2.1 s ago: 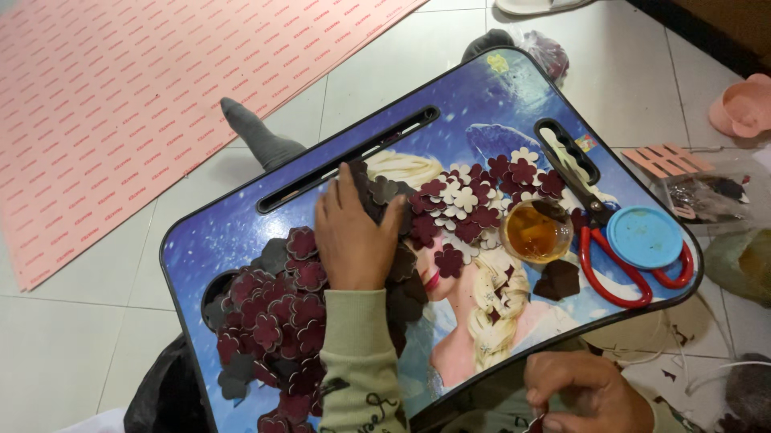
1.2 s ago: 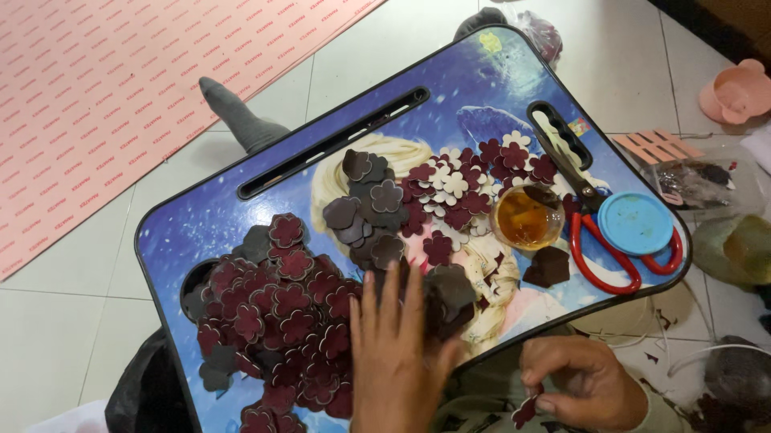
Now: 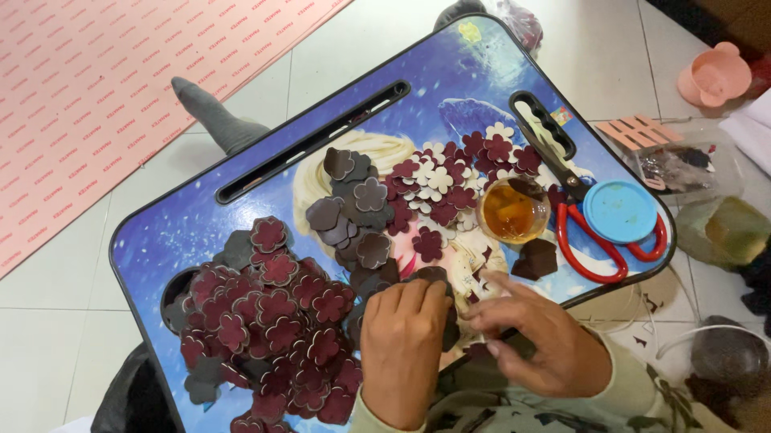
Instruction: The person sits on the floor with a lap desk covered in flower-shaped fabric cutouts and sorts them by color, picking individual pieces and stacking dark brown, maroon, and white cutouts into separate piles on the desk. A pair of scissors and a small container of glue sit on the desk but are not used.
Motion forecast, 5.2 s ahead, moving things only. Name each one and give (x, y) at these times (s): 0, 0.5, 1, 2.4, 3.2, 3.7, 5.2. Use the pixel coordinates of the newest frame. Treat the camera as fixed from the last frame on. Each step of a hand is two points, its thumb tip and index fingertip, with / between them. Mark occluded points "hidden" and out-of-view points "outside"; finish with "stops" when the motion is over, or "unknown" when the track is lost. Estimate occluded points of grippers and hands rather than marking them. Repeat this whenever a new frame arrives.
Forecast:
maroon flower cutout: (478, 350) (468, 334) (470, 332) (471, 352) (465, 353) (466, 354) hidden
dark brown flower backing: hidden hidden (386, 289) (464, 344) (463, 348) (463, 351) hidden
left hand: (446, 307)/(439, 294) (430, 290)/(420, 286) (372, 285)/(376, 283) (446, 360)/(419, 313) (459, 366)/(411, 313) (461, 368)/(414, 309) (288, 364)/(226, 362)
right hand: (498, 346)/(483, 320) (486, 329)/(467, 299) (484, 325)/(464, 286) (496, 351)/(488, 300) (494, 346)/(487, 294) (491, 357)/(480, 297) (510, 325)/(501, 293)

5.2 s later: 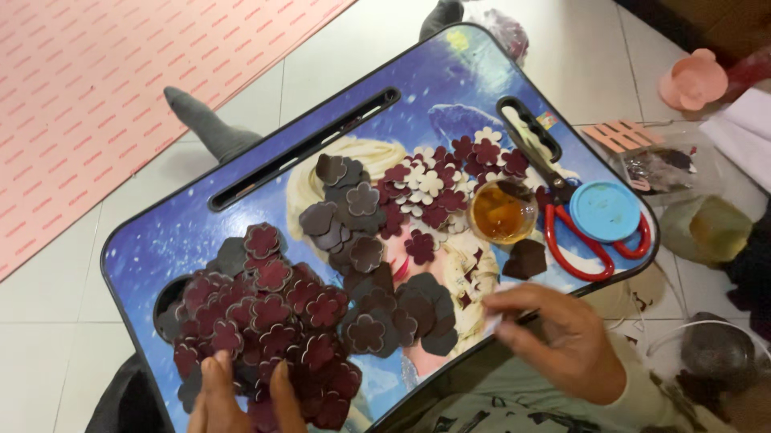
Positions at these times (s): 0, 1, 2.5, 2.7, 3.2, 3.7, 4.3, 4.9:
maroon flower cutout with white back: hidden (425, 242) (460, 364) (469, 377) (480, 375) (456, 376) (426, 378) (459, 380)
dark brown flower backing: (365, 333) (365, 333) (365, 333) (365, 333) (365, 333) (370, 332) (372, 332) (373, 360)
left hand: (283, 373)/(219, 372) (423, 269)/(412, 258) (439, 357)/(400, 306) (447, 366)/(419, 319) (408, 359)/(395, 349) (382, 350)/(365, 335) (388, 348)/(380, 342) (374, 365)/(375, 357)
right hand: (503, 328)/(493, 297) (481, 260)/(506, 216) (516, 375)/(487, 363) (493, 361)/(485, 343) (502, 373)/(487, 328) (476, 368)/(438, 327) (443, 366)/(400, 317) (481, 371)/(443, 306)

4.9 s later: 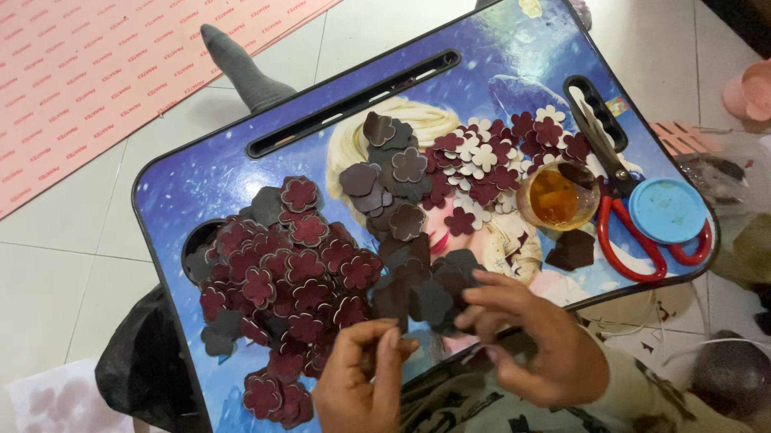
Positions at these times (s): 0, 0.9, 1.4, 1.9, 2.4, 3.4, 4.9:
maroon flower cutout with white back: (477, 358) (496, 356) (479, 348) (471, 337) (468, 332) (468, 336) (473, 343)
dark brown flower backing: (395, 327) (443, 319) (465, 341) (469, 338) (467, 334) (467, 338) (473, 344)
left hand: (390, 333)/(390, 326) (429, 335)/(412, 310) (442, 341)/(426, 301) (446, 345)/(423, 298) (463, 348)/(414, 291) (455, 346)/(412, 292) (459, 344)/(425, 296)
right hand: (499, 354)/(472, 284) (516, 352)/(511, 272) (500, 346)/(495, 273) (491, 335)/(488, 266) (486, 334)/(485, 264) (501, 322)/(491, 263) (482, 336)/(482, 264)

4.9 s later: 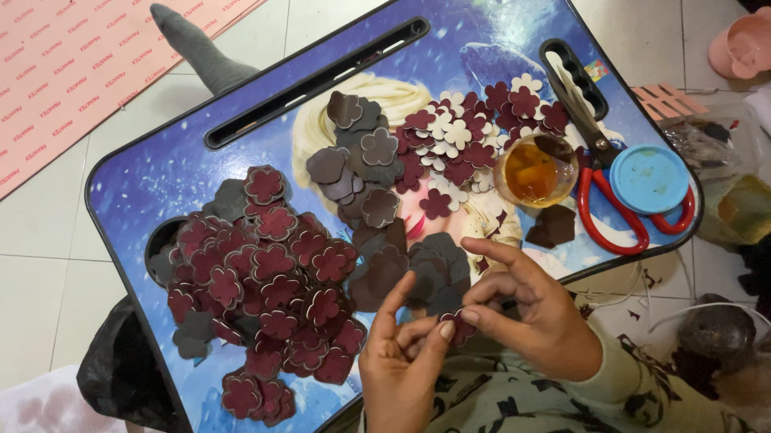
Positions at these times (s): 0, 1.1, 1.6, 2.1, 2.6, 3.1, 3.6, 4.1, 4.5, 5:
maroon flower cutout with white back: (457, 326) hidden (302, 307) stops
dark brown flower backing: (457, 327) hidden (302, 308) stops
maroon flower cutout with white back: (436, 203) (436, 203) (430, 197) (430, 207) (453, 296) (453, 310) (462, 316) (477, 323) (484, 338) (462, 337)
left hand: (446, 327)/(410, 280) (314, 302)/(281, 287) (441, 227)/(426, 206) (429, 223)/(419, 217) (430, 294)/(414, 267) (440, 303)/(417, 264) (439, 308)/(418, 272) (413, 315)/(401, 304) (427, 314)/(417, 298) (414, 291)/(395, 274)
right hand: (468, 317)/(466, 244) (528, 249)/(550, 194) (490, 224)/(513, 176) (498, 240)/(524, 197) (512, 322)/(495, 296) (503, 330)/(470, 313) (517, 327)/(493, 311) (493, 327)/(497, 277) (503, 339)/(481, 282) (482, 331)/(450, 275)

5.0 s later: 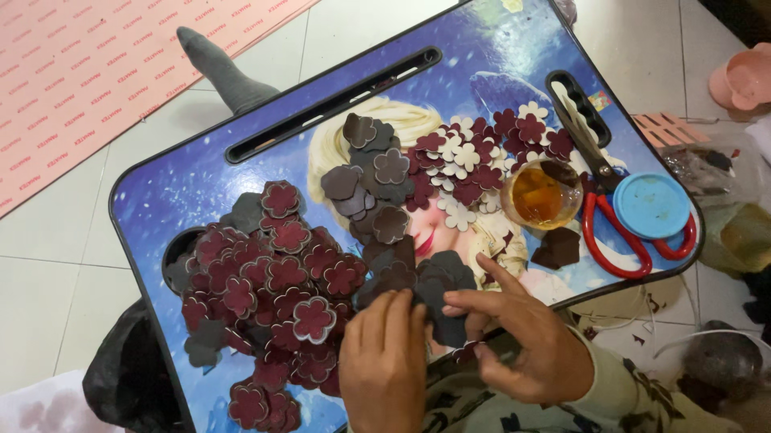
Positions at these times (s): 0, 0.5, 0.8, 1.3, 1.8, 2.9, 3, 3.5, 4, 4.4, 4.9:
maroon flower cutout with white back: (467, 354) (471, 345) (469, 341) (477, 351) (477, 364) (471, 345) (470, 343) (465, 343) stops
dark brown flower backing: hidden (433, 296) (434, 302) (447, 310) (458, 329) (463, 347) (463, 346) (461, 345) (459, 341) stops
left hand: (420, 307)/(403, 289) (433, 327)/(429, 300) (414, 309)/(408, 300) (422, 319)/(435, 303) (445, 330)/(452, 317) (441, 345)/(423, 289) (436, 344)/(423, 287) (446, 337)/(419, 287) (426, 329)/(410, 284) (456, 341)/(408, 284) (458, 347)/(408, 284)
right hand: (487, 349)/(456, 292) (490, 342)/(462, 288) (487, 341)/(460, 280) (494, 354)/(492, 278) (496, 363)/(489, 282) (483, 342)/(476, 264) (483, 342)/(476, 264) (481, 339)/(476, 263) (478, 337)/(477, 263) (483, 336)/(489, 255) (476, 333)/(474, 258)

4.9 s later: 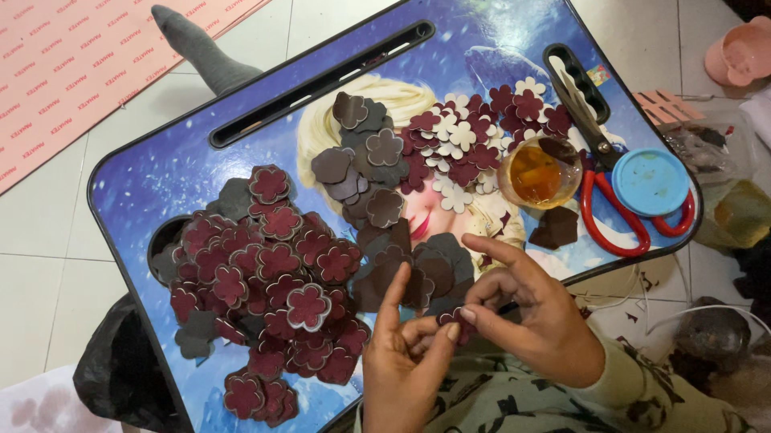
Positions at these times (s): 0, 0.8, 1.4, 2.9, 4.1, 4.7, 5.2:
maroon flower cutout with white back: (457, 324) (459, 319) (446, 324) (343, 277) stops
dark brown flower backing: (455, 324) (457, 318) (447, 323) (334, 291) stops
left hand: (452, 331)/(402, 270) (452, 329)/(390, 269) (437, 337)/(379, 276) (436, 248)/(426, 234) (441, 305)/(401, 247) (433, 303)/(399, 249) (396, 262)/(386, 235)
right hand: (470, 317)/(468, 242) (476, 311)/(485, 227) (459, 327)/(458, 247) (495, 262)/(530, 224) (485, 312)/(462, 291) (483, 302)/(487, 272) (491, 299)/(498, 256)

